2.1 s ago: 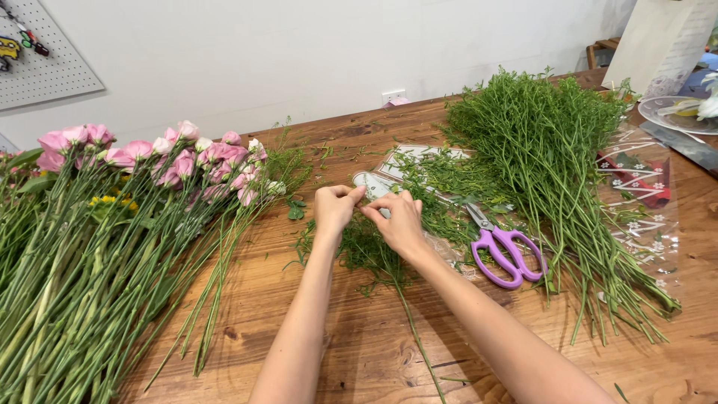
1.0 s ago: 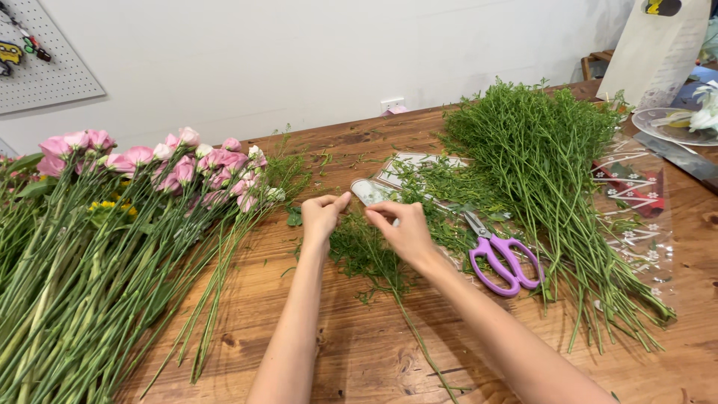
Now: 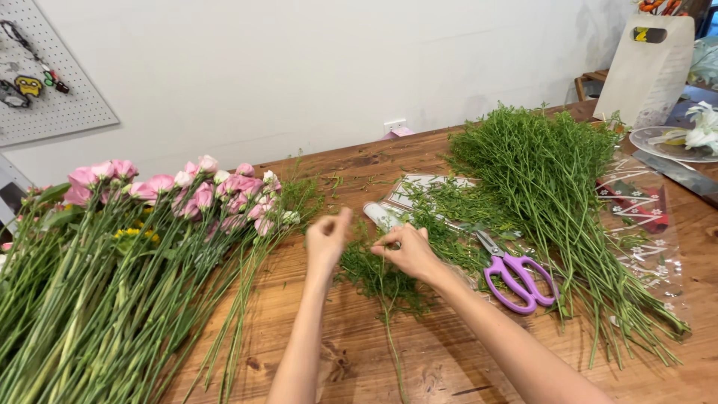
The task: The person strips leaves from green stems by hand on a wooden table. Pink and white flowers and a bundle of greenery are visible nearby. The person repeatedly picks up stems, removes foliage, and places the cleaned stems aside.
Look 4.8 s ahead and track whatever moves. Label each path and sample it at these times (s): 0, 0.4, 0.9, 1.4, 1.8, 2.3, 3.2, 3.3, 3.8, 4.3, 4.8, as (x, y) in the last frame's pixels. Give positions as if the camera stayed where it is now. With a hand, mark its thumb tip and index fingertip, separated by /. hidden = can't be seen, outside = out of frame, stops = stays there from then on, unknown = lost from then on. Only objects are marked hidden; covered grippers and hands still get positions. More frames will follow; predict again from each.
thin green stem with wispy leaves: (383, 283) (382, 291) (382, 294) (390, 294) (403, 281) (404, 268) (401, 279) (399, 279) (393, 278) (406, 278) (394, 279)
left hand: (353, 209)/(353, 223) (383, 236)/(380, 234) (375, 233)/(377, 234) (361, 231)/(357, 227) (392, 262)/(389, 265) (372, 246)/(370, 251) (382, 254)/(382, 257) (367, 253)/(367, 255) (369, 226)/(373, 233) (350, 208)/(355, 215) (378, 236)/(377, 239)
right hand: (370, 251)/(372, 248) (391, 237)/(381, 227) (376, 249)/(372, 247) (385, 251)/(381, 248) (384, 233)/(379, 231) (384, 245)/(379, 243) (378, 234)/(375, 231) (380, 240)/(376, 239) (375, 252)/(372, 250) (389, 266)/(387, 258) (380, 255)/(379, 250)

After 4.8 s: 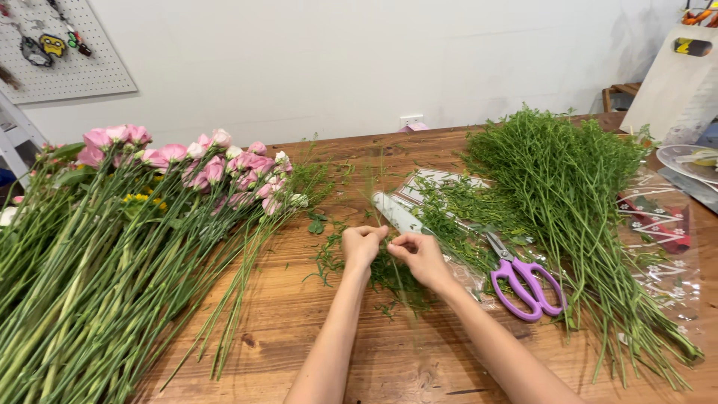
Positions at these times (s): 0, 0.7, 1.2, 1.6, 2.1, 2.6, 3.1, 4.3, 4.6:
thin green stem with wispy leaves: (397, 273) (401, 266) (406, 271) (408, 273) (407, 276) (407, 276) (408, 279) (408, 277) (387, 223)
left hand: (386, 228)/(384, 231) (383, 225)/(387, 229) (372, 222)/(373, 224) (372, 225)/(377, 227) (378, 222)/(377, 222) (369, 212)/(368, 218) (370, 223)/(371, 222) (357, 211)/(359, 221) (382, 203)/(382, 209)
right hand: (386, 247)/(386, 242) (413, 244)/(413, 239) (395, 255)/(392, 258) (397, 261)/(393, 261) (395, 261)/(392, 264) (394, 261)/(391, 265) (396, 261)/(391, 264) (394, 251)/(389, 257) (382, 187)/(376, 189)

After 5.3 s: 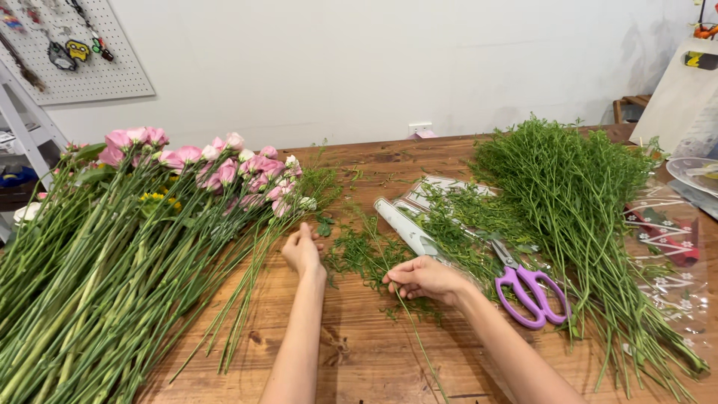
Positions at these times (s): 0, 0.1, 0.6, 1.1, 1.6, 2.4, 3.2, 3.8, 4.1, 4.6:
thin green stem with wispy leaves: (395, 286) (391, 282) (390, 274) (386, 271) (333, 241) (263, 257) hidden hidden hidden hidden
thin green stem with leafy tip: hidden hidden hidden hidden hidden hidden (594, 235) (400, 235) (391, 266) (401, 270)
left hand: (304, 224)/(311, 229) (299, 220)/(317, 237) (392, 246)/(390, 250) (387, 240)/(385, 243) (357, 210)/(359, 212) (370, 205)/(368, 207) (393, 209)/(393, 214) (385, 191)/(390, 194) (392, 225)/(398, 230) (391, 215)/(392, 219)
right hand: (388, 275)/(383, 279) (387, 275)/(382, 278) (386, 261)/(383, 264) (382, 257)/(380, 261) (385, 255)/(380, 254) (410, 228)/(409, 218) (584, 222)/(593, 228) (392, 231)/(391, 238) (384, 247)/(377, 248) (397, 231)/(381, 241)

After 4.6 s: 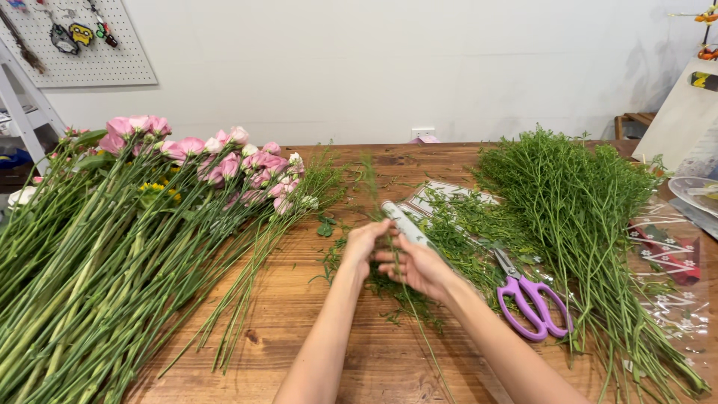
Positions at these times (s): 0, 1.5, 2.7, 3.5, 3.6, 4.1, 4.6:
thin green stem with leafy tip: (399, 273) (439, 291) (427, 285) (428, 291) (428, 290) (432, 287) (425, 287)
left hand: (392, 217)/(392, 221) (317, 199)/(327, 203) (406, 249)/(400, 248) (376, 236)/(384, 237) (379, 240)/(385, 238) (387, 248)/(389, 246) (390, 247)/(392, 243)
right hand: (397, 233)/(381, 242) (436, 283)/(433, 299) (405, 258)/(408, 253) (400, 256)/(400, 246) (402, 257)/(404, 249) (406, 245)/(399, 241) (394, 252)/(390, 252)

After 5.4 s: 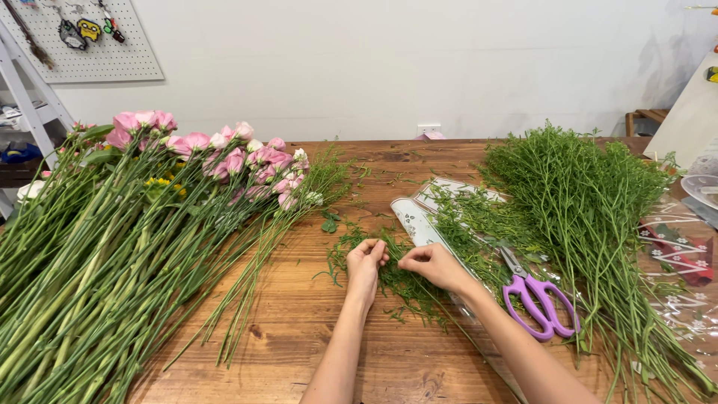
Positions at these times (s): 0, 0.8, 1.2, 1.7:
left hand: (383, 241)/(386, 243) (379, 237)/(388, 236) (381, 238)/(387, 235) (397, 250)/(396, 246)
right hand: (397, 265)/(394, 264) (393, 253)/(393, 250) (387, 252)/(387, 244) (394, 243)/(395, 242)

